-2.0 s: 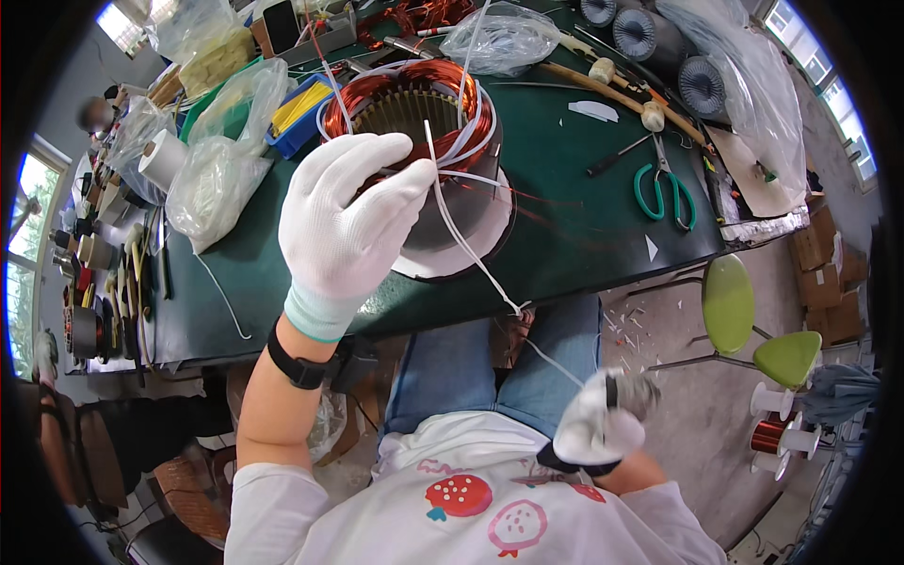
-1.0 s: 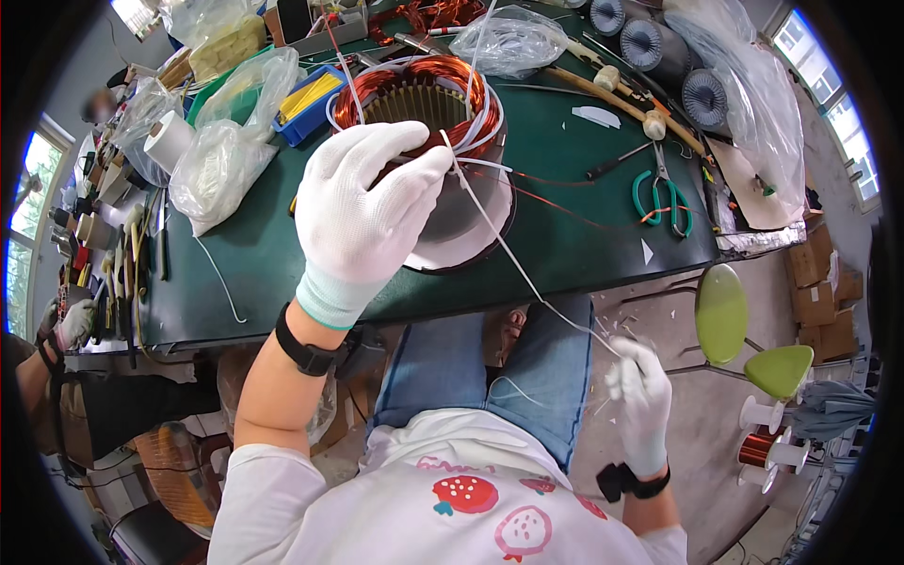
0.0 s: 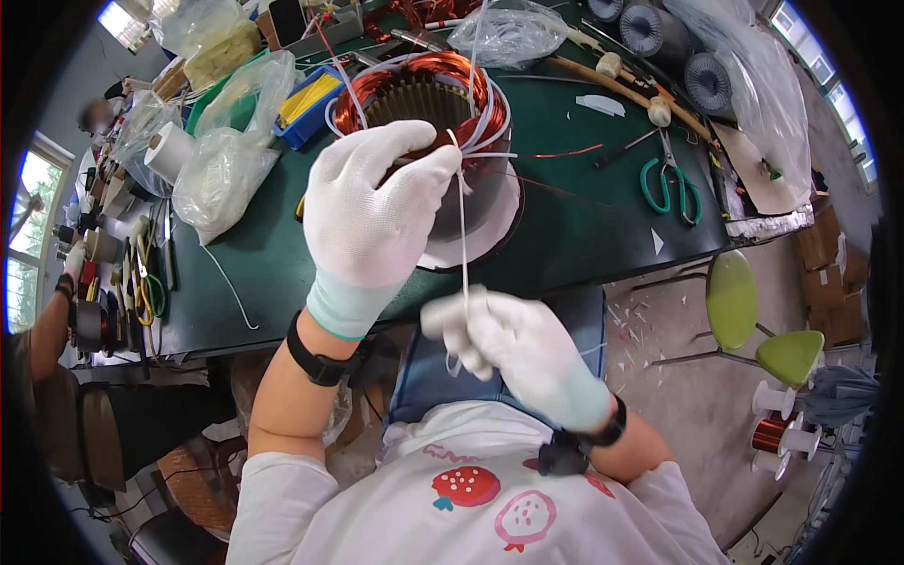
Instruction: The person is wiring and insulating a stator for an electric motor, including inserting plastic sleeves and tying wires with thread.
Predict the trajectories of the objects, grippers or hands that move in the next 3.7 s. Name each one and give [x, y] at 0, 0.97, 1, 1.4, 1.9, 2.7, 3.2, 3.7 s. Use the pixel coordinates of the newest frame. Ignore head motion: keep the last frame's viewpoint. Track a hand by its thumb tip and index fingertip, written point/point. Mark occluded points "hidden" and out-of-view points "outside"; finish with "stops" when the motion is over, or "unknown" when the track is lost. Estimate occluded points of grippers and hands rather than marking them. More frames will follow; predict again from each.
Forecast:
white binding thread: [465, 261] [526, 298] [522, 299] [476, 271] [511, 372] [485, 320] [481, 286] [476, 287]
left hand: [431, 178]/[450, 156] [420, 254]/[444, 228] [450, 285]/[480, 266] [569, 354]/[544, 372] [530, 310]/[543, 299] [489, 410]/[510, 380] [341, 287]/[358, 258] [410, 193]/[395, 171]
right hand: [480, 311]/[451, 317] [637, 308]/[605, 298] [648, 314]/[621, 308] [528, 429]/[520, 414] [596, 354]/[556, 374] [589, 321]/[559, 312] [519, 339]/[489, 318] [496, 210]/[479, 171]

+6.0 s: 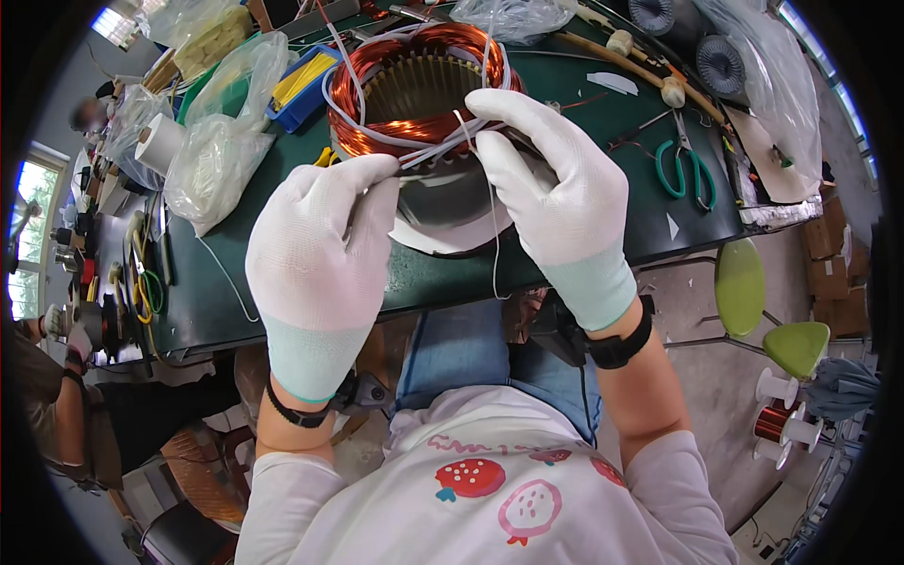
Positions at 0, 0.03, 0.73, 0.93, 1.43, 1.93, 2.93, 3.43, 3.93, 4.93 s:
stator with copper windings: [428, 127] [428, 127] [445, 129] [433, 124] [435, 124] [437, 126] [434, 121] [434, 126] [436, 121] [446, 123]
white binding thread: [496, 282] [495, 283] [505, 275] [503, 274] [498, 283] [491, 278] [490, 277] [482, 275] [574, 309] [501, 292]
copper lead wire with plastic sleeve: [521, 132] [521, 132] [521, 132] [521, 132] [513, 128] [509, 136] [521, 137] [493, 180] [429, 168] hidden
left hand: [384, 190]/[385, 171] [381, 192]/[380, 172] [488, 24]/outside [287, 110]/[280, 76] [391, 164]/[412, 106] [389, 160]/[414, 113] [394, 165]/[419, 117] [408, 154]/[421, 117] [408, 155]/[422, 114] [406, 163]/[437, 106]
right hand: [497, 147]/[486, 104] [497, 147]/[486, 105] [508, 161]/[494, 116] [528, 234]/[522, 201] [544, 130]/[525, 123] [564, 144]/[540, 135] [564, 146]/[545, 121] [518, 197]/[514, 168] [410, 242]/[407, 182] [588, 123]/[582, 110]

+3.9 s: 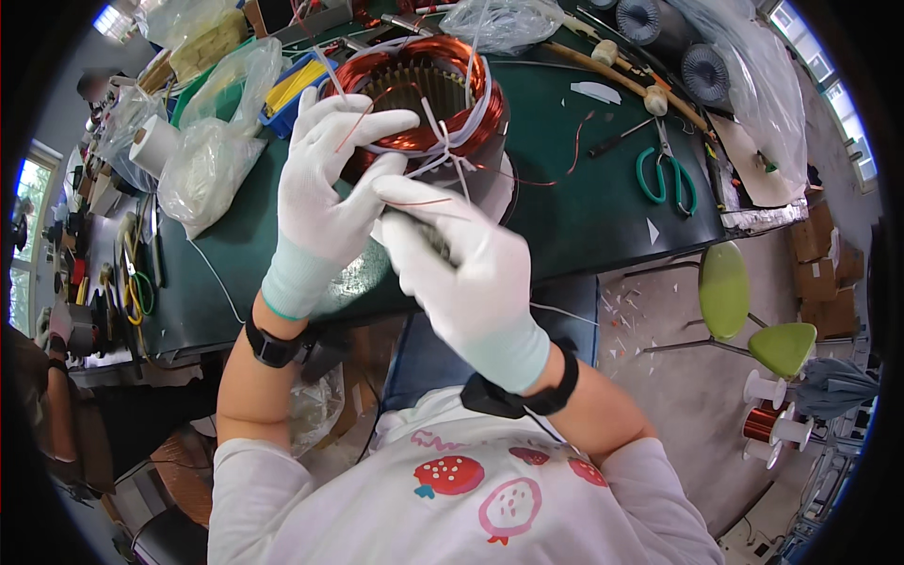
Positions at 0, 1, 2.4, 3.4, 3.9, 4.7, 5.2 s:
white binding thread: [551, 309] [483, 295] [594, 309] [475, 296] [494, 284] [511, 264] [483, 294]
metal lacing needle: hidden [642, 128] [556, 170] [493, 143] [467, 134] [506, 288] hidden
left hand: [394, 162]/[407, 123] [392, 170]/[422, 116] [418, 165]/[423, 140] [430, 145]/[441, 112] [424, 147]/[446, 122] [358, 301]/[379, 339] [516, 345]/[520, 332]
right hand: [394, 245]/[392, 188] [568, 132]/[563, 119] [498, 227]/[453, 232] [572, 263]/[552, 237] [506, 159]/[494, 125] [523, 320]/[498, 353] [486, 436]/[473, 428]

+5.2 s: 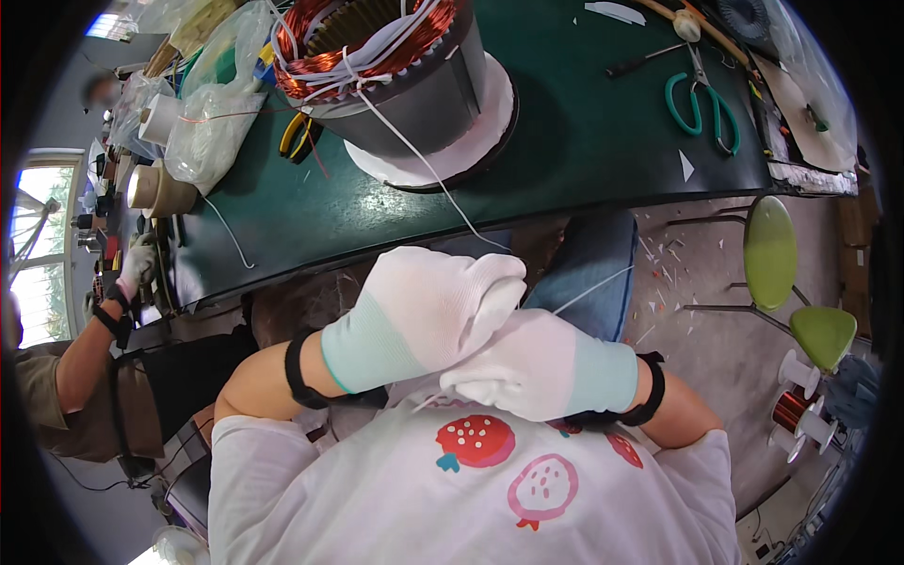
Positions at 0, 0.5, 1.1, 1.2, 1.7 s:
white binding thread: [473, 230] [448, 202] [416, 131] [433, 128] [435, 109]
metal lacing needle: hidden hidden [396, 121] [408, 120] [418, 112]
left hand: [500, 290]/[511, 275] outside [337, 58]/[339, 22] [317, 57]/[323, 22] [296, 52]/[298, 15]
right hand: [468, 391]/[456, 380] [455, 253]/[435, 275] [417, 160]/[372, 195] [419, 165]/[369, 171] [429, 117]/[377, 139]

